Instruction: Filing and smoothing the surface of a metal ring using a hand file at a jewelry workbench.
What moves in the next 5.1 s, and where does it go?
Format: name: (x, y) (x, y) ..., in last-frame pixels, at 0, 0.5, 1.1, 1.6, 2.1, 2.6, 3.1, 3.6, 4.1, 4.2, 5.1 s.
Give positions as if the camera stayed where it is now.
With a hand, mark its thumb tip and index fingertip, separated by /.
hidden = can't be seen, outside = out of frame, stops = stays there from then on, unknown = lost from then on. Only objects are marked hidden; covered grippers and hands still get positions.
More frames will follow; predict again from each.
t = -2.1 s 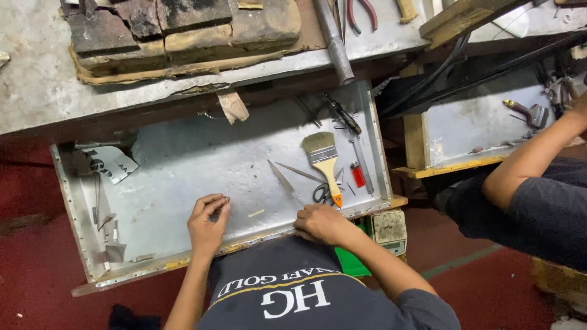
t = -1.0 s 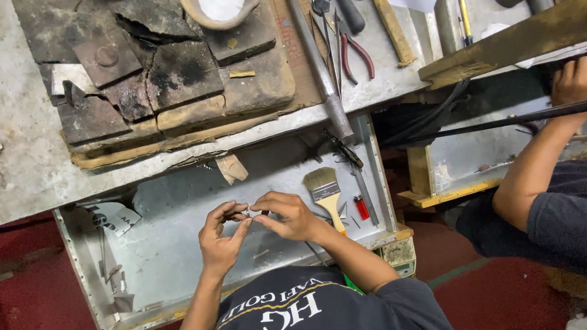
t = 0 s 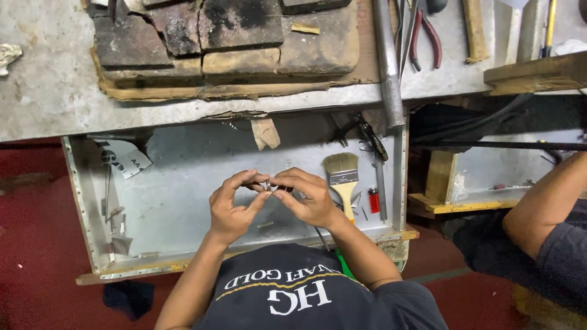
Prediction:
left hand: (271, 188)/(256, 168) (271, 189)/(256, 170) (271, 189)/(255, 169) (269, 188)/(253, 169) (271, 192)/(250, 168) (266, 198)/(264, 187) (263, 197)/(261, 180) (266, 197)/(265, 186) stops

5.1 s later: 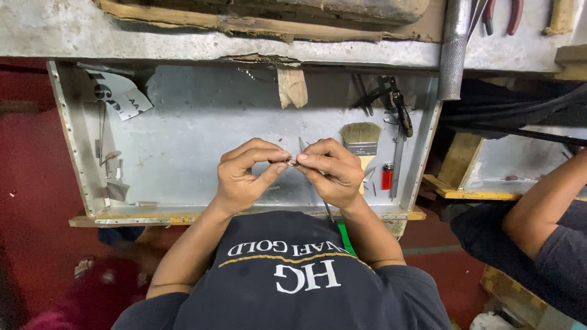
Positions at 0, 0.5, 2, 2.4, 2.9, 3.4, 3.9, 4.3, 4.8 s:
small metal ring: (293, 161) (291, 161) (292, 163) (293, 161) (294, 160) (295, 162) (276, 144) (268, 143) (278, 109)
tapered steel hand file: (302, 144) (302, 144) (302, 144) (302, 144) (302, 144) (302, 144) (302, 144) (314, 171) (325, 159)
left hand: (284, 162)/(287, 154) (288, 165)/(284, 147) (288, 169)/(291, 155) (288, 168)/(284, 149) (289, 165)/(287, 157) (290, 163)/(291, 155) (274, 147)/(274, 150) (263, 140)/(262, 144) (274, 112)/(271, 107)
right hand: (297, 160)/(295, 159) (298, 163)/(295, 152) (301, 164)/(299, 158) (301, 166)/(299, 158) (300, 164)/(299, 159) (298, 162)/(298, 160) (315, 176)/(315, 173) (315, 197)/(327, 191) (330, 174)/(327, 163)

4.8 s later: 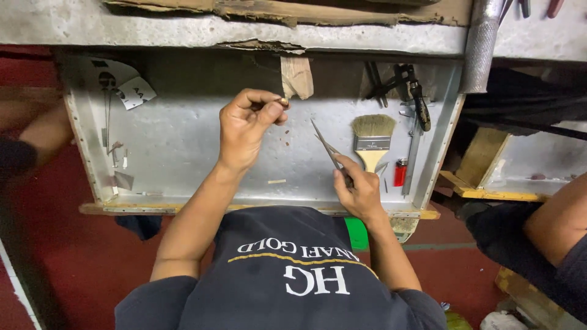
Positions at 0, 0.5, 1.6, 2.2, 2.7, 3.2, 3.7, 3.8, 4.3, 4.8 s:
tapered steel hand file: (333, 156) (305, 118) (306, 108) (300, 99) (307, 116) (299, 103) (302, 90) (305, 93) (314, 98) (317, 95)
left hand: (279, 105)/(277, 99) (279, 94)/(279, 86) (286, 94)/(280, 87) (286, 95)/(279, 89) (285, 96)/(279, 88) (287, 94)/(279, 88) (279, 95)/(271, 88) (275, 96)/(268, 89) stops
right hand: (339, 170)/(336, 158) (312, 151)/(310, 132) (313, 147)/(310, 130) (316, 135)/(308, 117) (316, 150)/(313, 132) (314, 137)/(306, 121) (312, 130)/(304, 109) stops

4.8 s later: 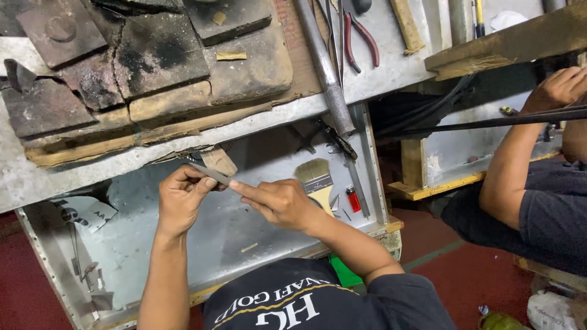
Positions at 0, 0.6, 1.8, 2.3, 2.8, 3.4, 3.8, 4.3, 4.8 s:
tapered steel hand file: (223, 179) (239, 188) (225, 180) (225, 179) (242, 189) (221, 176) (220, 175) (225, 177) (240, 186)
right hand: (245, 196)/(233, 184) (257, 206)/(247, 191) (247, 197)/(235, 184) (247, 196)/(237, 182) (257, 207)/(248, 194) (239, 193)/(227, 181) (237, 193)/(226, 180) (242, 193)/(229, 180) (253, 203)/(244, 189)

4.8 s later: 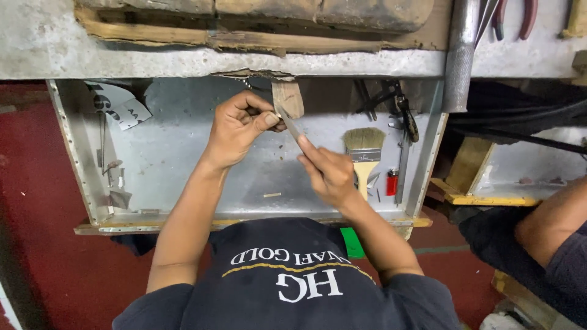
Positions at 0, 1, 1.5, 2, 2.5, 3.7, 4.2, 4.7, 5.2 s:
tapered steel hand file: (296, 134) (288, 124) (285, 118) (291, 127) (298, 137) (296, 135) (289, 128) (285, 120) (294, 133)
right hand: (303, 156)/(300, 139) (298, 148)/(294, 129) (296, 144)/(291, 125) (300, 151)/(295, 133) (306, 161)/(303, 144) (304, 160)/(300, 143) (299, 152)/(295, 134) (293, 144)/(290, 125) (299, 157)/(299, 140)

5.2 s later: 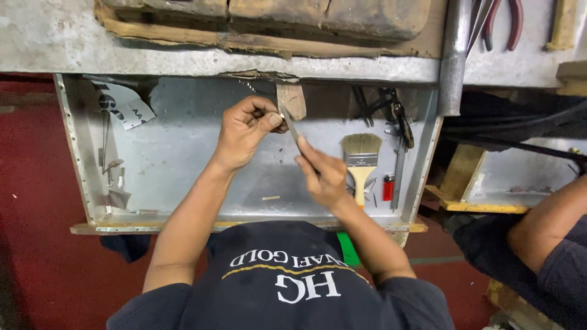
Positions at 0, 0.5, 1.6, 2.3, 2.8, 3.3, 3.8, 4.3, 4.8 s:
small metal ring: (281, 116) (280, 117) (282, 116) (281, 119) (288, 157) (281, 120) stops
tapered steel hand file: (295, 134) (295, 136) (298, 138) (288, 121) (302, 155) (307, 141) (288, 121) (289, 121) (301, 138)
left hand: (281, 114)/(279, 114) (279, 115)/(278, 112) (281, 114)/(278, 113) (283, 114)/(280, 115) (284, 156)/(286, 151) (277, 119)/(276, 116) (279, 117)/(276, 113) stops
right hand: (300, 157)/(301, 140) (299, 157)/(299, 141) (301, 160)/(302, 142) (296, 148)/(293, 131) (295, 159)/(293, 153) (311, 155)/(313, 134) (298, 147)/(295, 130) (300, 145)/(297, 129) (307, 162)/(305, 145)

